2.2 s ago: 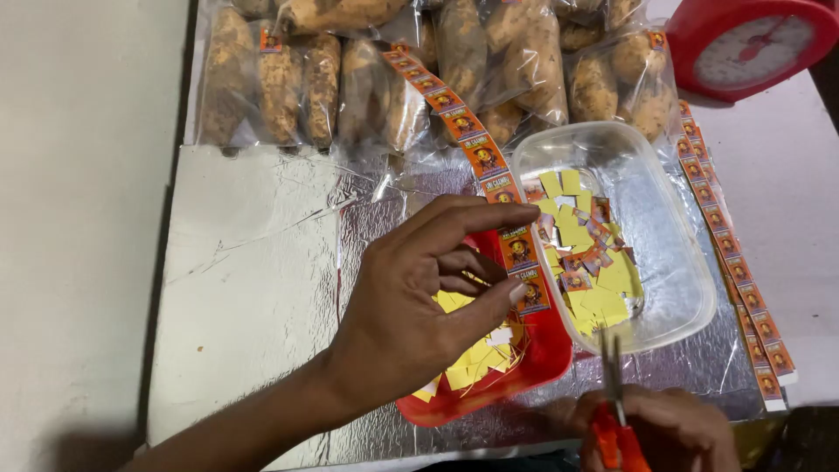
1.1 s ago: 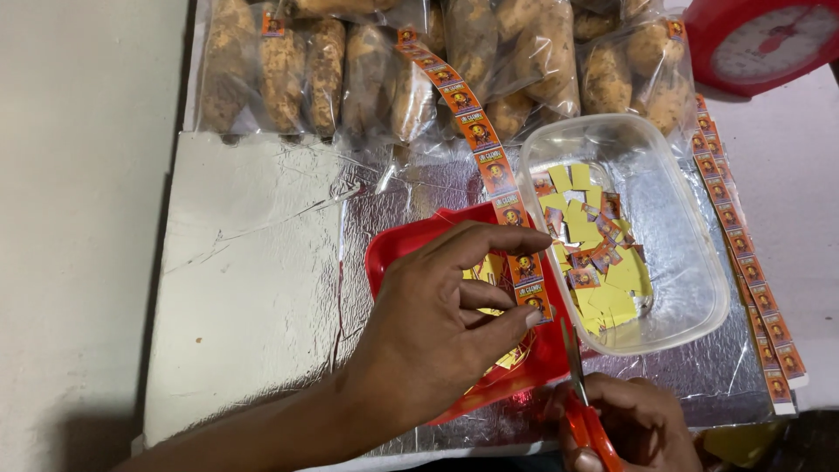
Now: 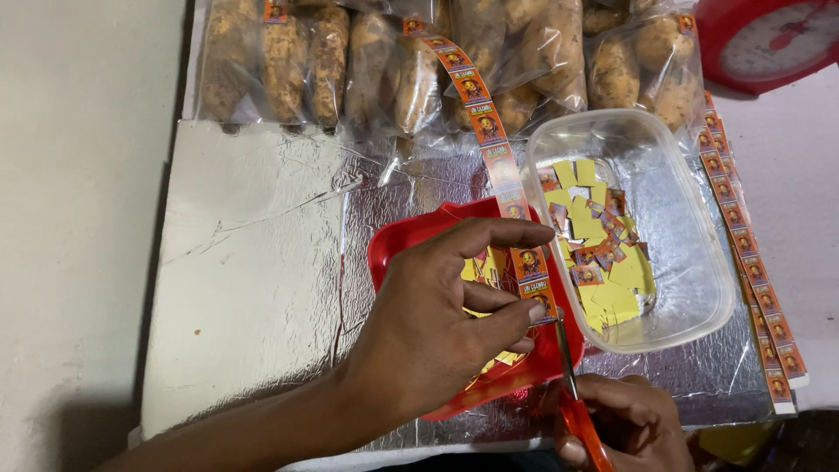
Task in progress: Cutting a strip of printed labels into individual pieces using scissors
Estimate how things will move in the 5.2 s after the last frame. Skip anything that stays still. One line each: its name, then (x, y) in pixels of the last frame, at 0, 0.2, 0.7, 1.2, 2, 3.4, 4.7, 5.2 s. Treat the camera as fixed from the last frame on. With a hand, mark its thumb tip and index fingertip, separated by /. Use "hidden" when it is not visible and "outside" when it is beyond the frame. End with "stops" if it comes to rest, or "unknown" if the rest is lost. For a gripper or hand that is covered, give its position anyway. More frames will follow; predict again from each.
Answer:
orange printed label strip: (499, 164) (500, 164) (506, 167) (506, 167) (505, 168) (512, 171) (516, 179) (519, 182)
left hand: (543, 309)/(551, 240) (546, 311)/(553, 240) (542, 312)/(555, 241) (544, 314)/(558, 241) (546, 314)/(557, 243) (549, 319)/(564, 248) (550, 335)/(574, 247) (552, 333)/(577, 246)

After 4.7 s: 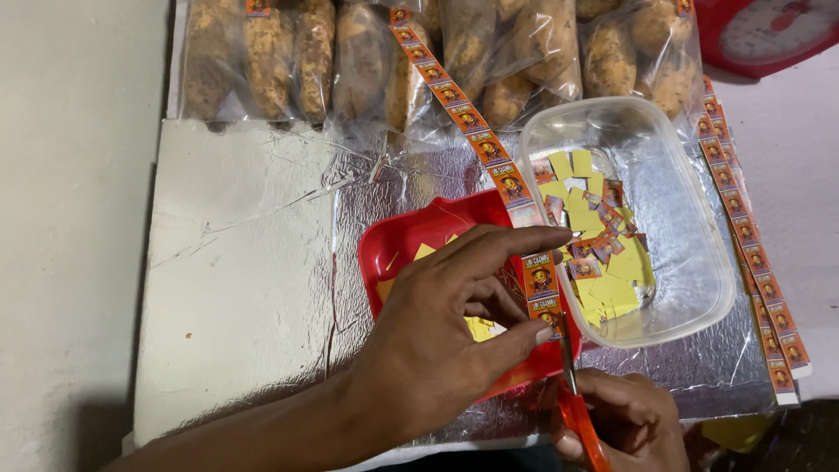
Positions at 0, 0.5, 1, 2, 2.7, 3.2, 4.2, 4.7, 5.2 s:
orange printed label strip: (505, 173) (508, 175) (509, 175) (511, 178) (520, 187) (521, 186) (517, 201) (521, 207) (522, 208)
left hand: (543, 333)/(566, 242) (544, 331)/(569, 241) (544, 335)/(569, 241) (546, 340)/(575, 244) (549, 347)/(587, 257) (549, 346)/(587, 258) (550, 324)/(563, 241) (544, 324)/(566, 249) (544, 326)/(568, 249)
right hand: (551, 436)/(547, 395) (546, 431)/(538, 407) (549, 433)/(544, 401) (557, 439)/(549, 416) (553, 436)/(547, 402) (551, 431)/(544, 399) (543, 439)/(541, 406) stops

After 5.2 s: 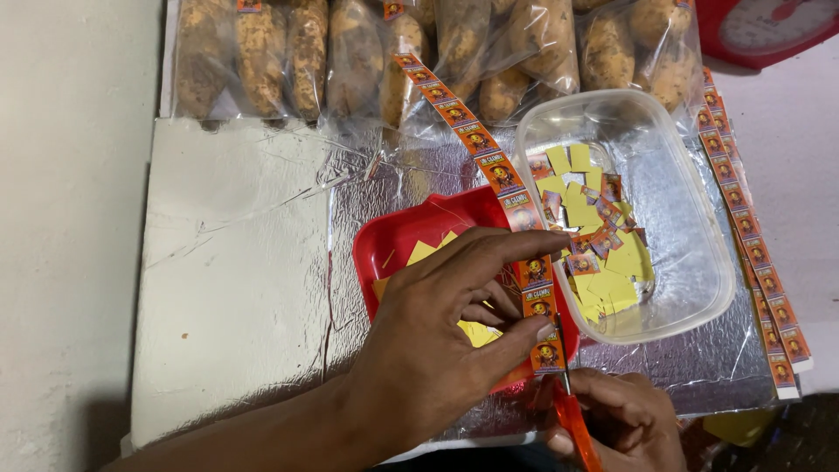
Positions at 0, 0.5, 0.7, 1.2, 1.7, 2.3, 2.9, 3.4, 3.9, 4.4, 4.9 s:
orange printed label strip: (516, 205) (525, 209) (525, 210) (526, 209) (526, 212) (529, 208) (531, 208) (530, 210) (518, 213) (522, 223) (526, 227)
left hand: (539, 325)/(563, 246) (550, 333)/(570, 248) (549, 333)/(571, 248) (548, 333)/(577, 249) (550, 338)/(575, 256) (552, 343)/(579, 265) (559, 342)/(583, 263) (555, 346)/(575, 255) (546, 310)/(551, 239) (542, 301)/(553, 239) (544, 313)/(558, 248)
right hand: (539, 434)/(540, 405) (544, 436)/(541, 404) (544, 435)/(539, 404) (545, 437)/(541, 404) (545, 440)/(538, 408) (546, 432)/(542, 392) (548, 432)/(545, 386) (549, 432)/(553, 382) (544, 433)/(539, 403) (549, 443)/(539, 394) (549, 443)/(537, 400)

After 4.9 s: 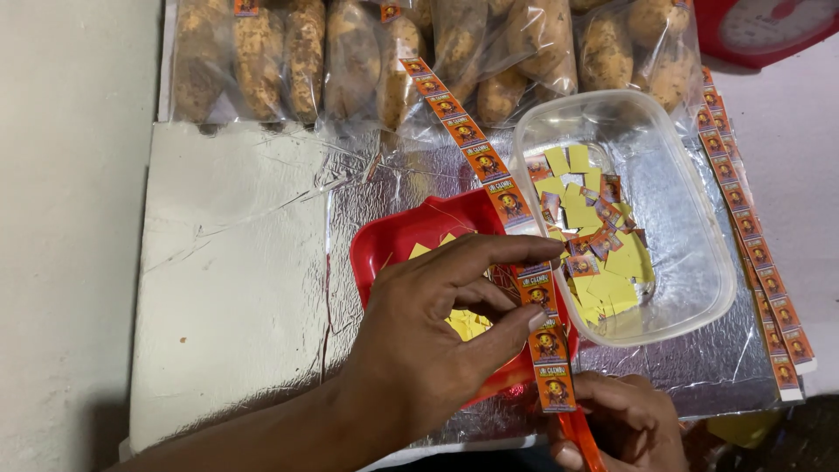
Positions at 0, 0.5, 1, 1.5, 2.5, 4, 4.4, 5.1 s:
orange printed label strip: (522, 229) (479, 195) (518, 224) (534, 229) (534, 231) (540, 236) (538, 235) (545, 238)
left hand: (540, 316)/(553, 251) (507, 269)/(508, 210) (533, 306)/(548, 246) (555, 337)/(576, 272) (561, 339)/(573, 266) (562, 352)/(579, 277) (563, 347)/(578, 270) (564, 352)/(583, 281)
right hand: (548, 446)/(536, 403) (535, 443)/(528, 409) (550, 445)/(537, 415) (548, 440)/(548, 420) (550, 441)/(547, 407) (554, 442)/(547, 398) (559, 449)/(543, 397) (561, 444)/(556, 386)

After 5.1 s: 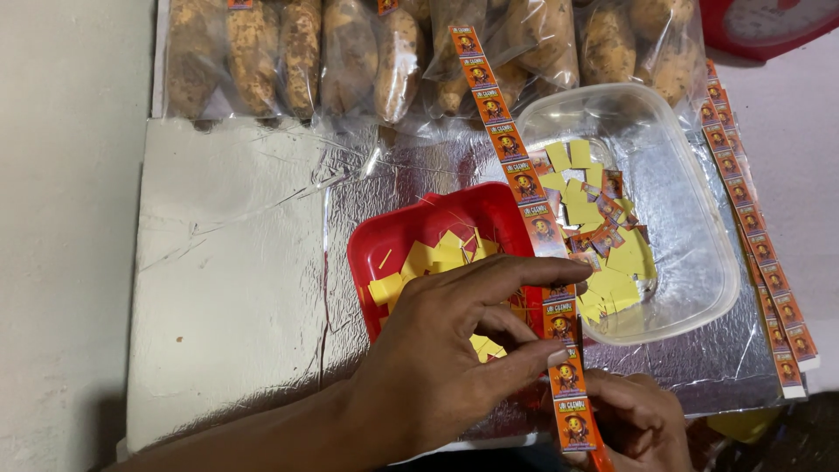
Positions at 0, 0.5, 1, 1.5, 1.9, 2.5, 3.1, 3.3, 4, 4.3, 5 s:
orange printed label strip: (547, 237) (546, 237) (540, 244) (546, 250) (550, 255) (556, 260) (556, 269) (557, 272) (559, 277) stops
left hand: (567, 354)/(586, 281) (568, 356)/(585, 279) (554, 331)/(567, 252) (561, 335)/(572, 267) (561, 338)/(573, 263) (561, 350)/(580, 279) (563, 354)/(582, 276) (562, 357)/(583, 277) (561, 357)/(584, 281) (564, 364)/(586, 285) (568, 364)/(584, 275)
right hand: (563, 444)/(557, 385) (563, 439)/(559, 384) (569, 434)/(552, 403) (565, 434)/(551, 387) (556, 426)/(546, 385) (574, 438)/(555, 387) (566, 432)/(544, 388) (563, 430)/(555, 388) (569, 432)/(552, 387) (567, 425)/(547, 389) (565, 424)/(549, 393)

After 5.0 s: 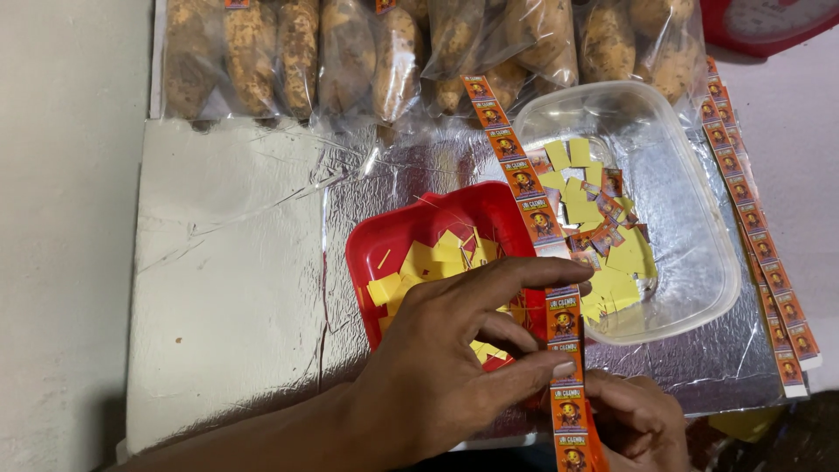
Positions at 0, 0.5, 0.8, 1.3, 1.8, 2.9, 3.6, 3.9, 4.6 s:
orange printed label strip: (560, 282) (540, 262) (545, 268) (549, 269) (557, 282) (565, 299) (551, 300) (545, 292) (551, 298)
left hand: (567, 365)/(583, 275) (556, 334)/(568, 265) (557, 339)/(572, 273) (559, 339)/(572, 271) (560, 352)/(576, 281) (567, 358)/(583, 292) (567, 333)/(569, 259) (550, 327)/(564, 257) (559, 338)/(574, 273)
right hand: (565, 424)/(549, 393) (570, 440)/(553, 391) (568, 437)/(551, 392) (560, 428)/(552, 384) (570, 432)/(549, 392) stops

